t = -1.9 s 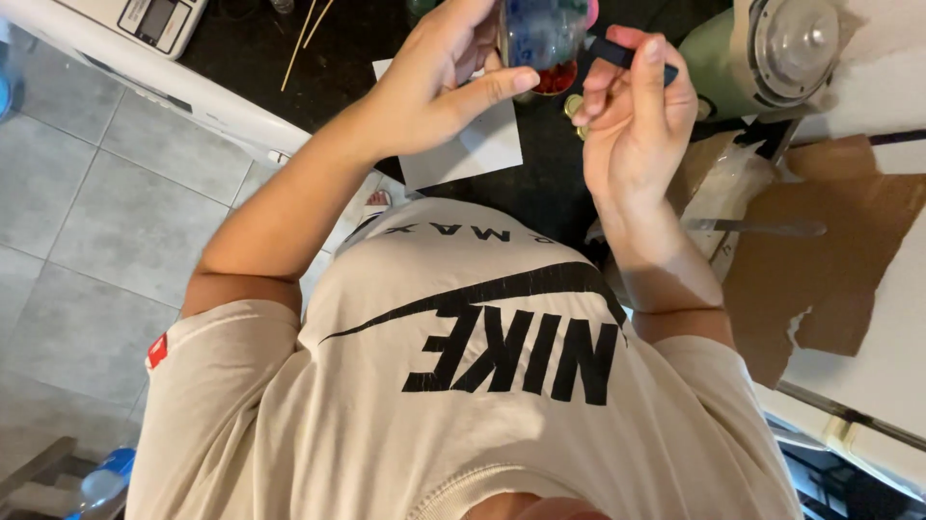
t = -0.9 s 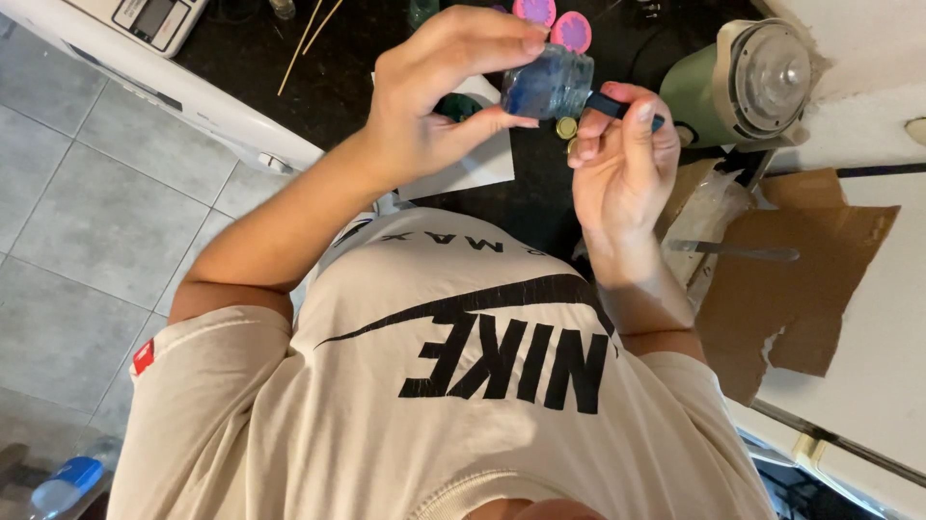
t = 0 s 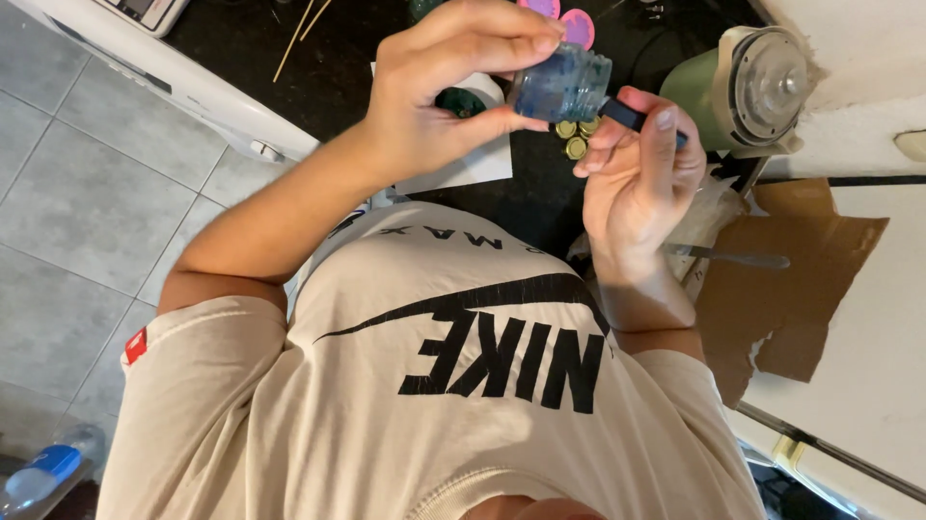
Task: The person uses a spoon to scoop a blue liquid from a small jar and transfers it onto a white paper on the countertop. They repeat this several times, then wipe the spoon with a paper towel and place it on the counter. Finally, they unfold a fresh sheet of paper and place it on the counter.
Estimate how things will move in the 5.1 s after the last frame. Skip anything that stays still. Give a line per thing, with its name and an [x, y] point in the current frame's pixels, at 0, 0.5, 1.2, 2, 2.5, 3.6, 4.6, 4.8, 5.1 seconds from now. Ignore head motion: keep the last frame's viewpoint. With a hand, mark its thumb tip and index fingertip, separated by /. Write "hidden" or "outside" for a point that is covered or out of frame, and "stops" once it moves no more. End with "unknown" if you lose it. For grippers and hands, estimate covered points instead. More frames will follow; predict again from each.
small glass jar with blue residue: [561, 84] [552, 100] [548, 96] [541, 99] [553, 83] [537, 104] [547, 107] [541, 103] [541, 101]
black-handled metal spoon: [619, 111] [611, 139] [610, 139] [606, 131] [614, 105] [608, 133] [617, 130] [606, 143] [608, 143]
left hand: [550, 124]/[546, 50] [536, 150]/[544, 43] [531, 143]/[539, 29] [534, 144]/[553, 47] [544, 124]/[550, 47] [526, 146]/[543, 66] [527, 154]/[549, 54] [522, 151]/[546, 52] [527, 130]/[554, 59]
right hand: [666, 123]/[634, 104] [657, 162]/[630, 139] [653, 167]/[625, 144] [645, 156]/[618, 130] [660, 121]/[625, 94] [646, 144]/[617, 129] [657, 161]/[637, 130] [652, 170]/[623, 145] [650, 170]/[627, 143]

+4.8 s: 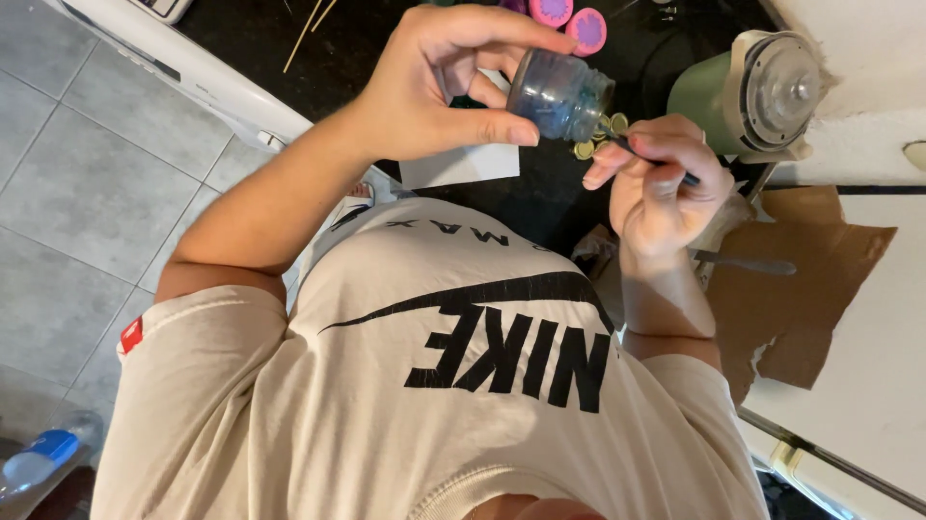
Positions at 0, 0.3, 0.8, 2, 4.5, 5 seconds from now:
small glass jar with blue residue: [558, 97] [559, 95] [546, 106] [544, 143] hidden [446, 52]
black-handled metal spoon: [621, 140] [623, 139] [617, 134] [593, 171] [500, 153] [600, 148]
left hand: [537, 145]/[566, 44] [543, 123]/[575, 52] [540, 161]/[568, 63] [529, 188]/[567, 112] unknown
right hand: [668, 168]/[639, 142] [666, 168]/[642, 140] [652, 150]/[623, 125] [631, 211]/[609, 181] [512, 160]/[504, 175] [626, 162]/[624, 161]

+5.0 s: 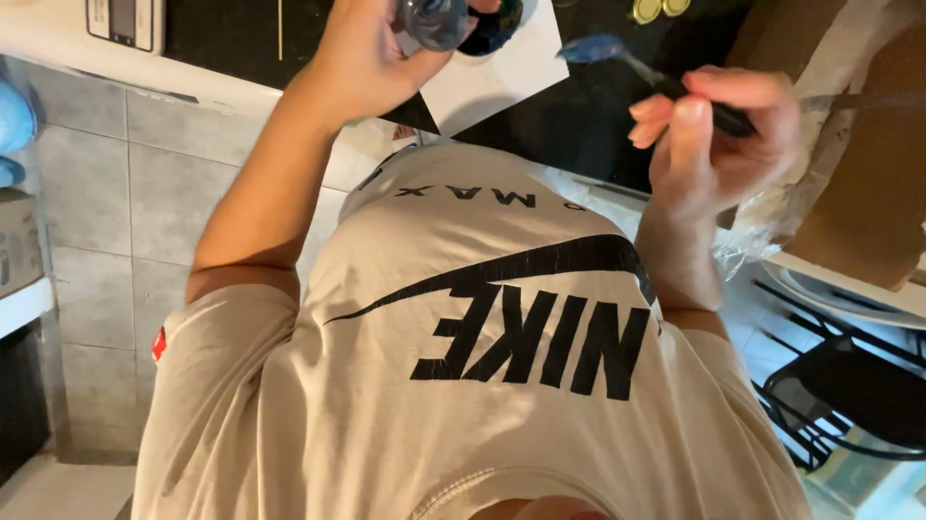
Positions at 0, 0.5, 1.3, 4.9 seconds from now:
small glass jar with blue residue: [433, 20] [518, 55] [588, 67] outside
black-handled metal spoon: [658, 81] [605, 151] [651, 176] [689, 75]
left hand: [461, 32]/[478, 4] [562, 65]/[559, 11] [628, 53]/[642, 20] [489, 2]/outside
right hand: [700, 93]/[697, 88] [598, 194]/[606, 174] [621, 260]/[642, 206] [687, 124]/[707, 114]

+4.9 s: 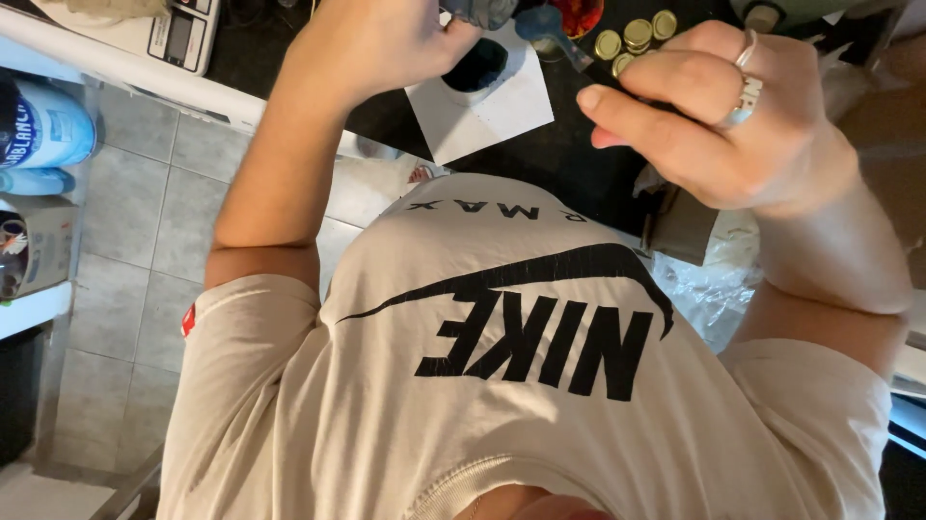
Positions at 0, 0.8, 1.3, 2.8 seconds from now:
black-handled metal spoon: [577, 58] [644, 22] [599, 38] [653, 11]
left hand: [453, 26]/[425, 14] [451, 30]/[450, 5] [439, 34]/[419, 16] [470, 45]/[423, 33]
right hand: [583, 103]/[595, 91] [685, 73]/[671, 37] [649, 61]/[627, 38] [681, 27]/[674, 7]

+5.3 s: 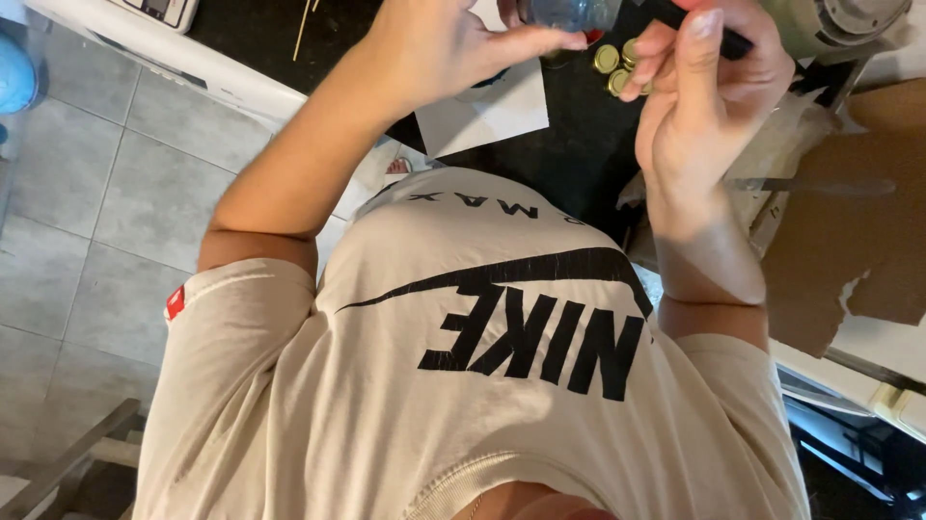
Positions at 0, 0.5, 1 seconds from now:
black-handled metal spoon: [661, 10] [675, 20] [655, 63]
right hand: [707, 22]/[683, 11] [715, 43]/[701, 19] [695, 79]/[680, 54]

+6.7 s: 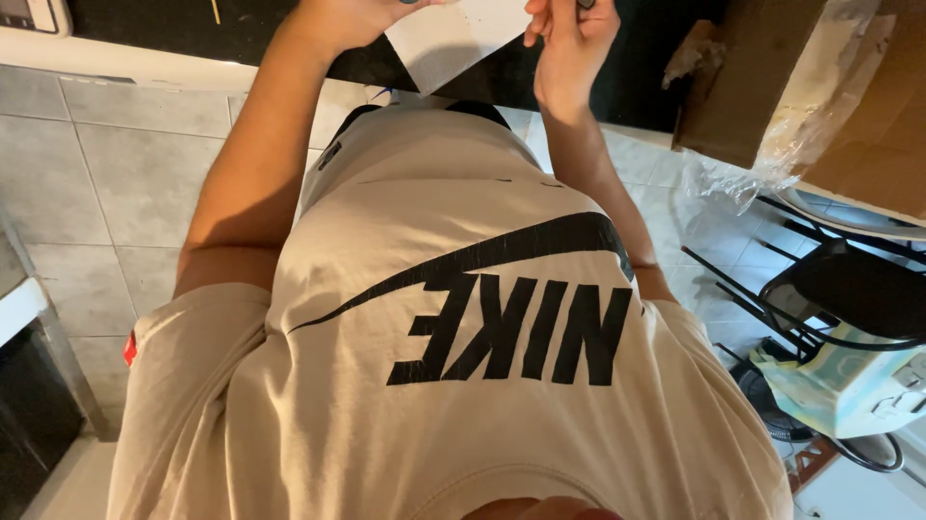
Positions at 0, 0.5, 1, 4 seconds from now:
black-handled metal spoon: [584, 3] [565, 6] [548, 8] outside
right hand: outside/[545, 5] outside [566, 30]/[565, 16] outside

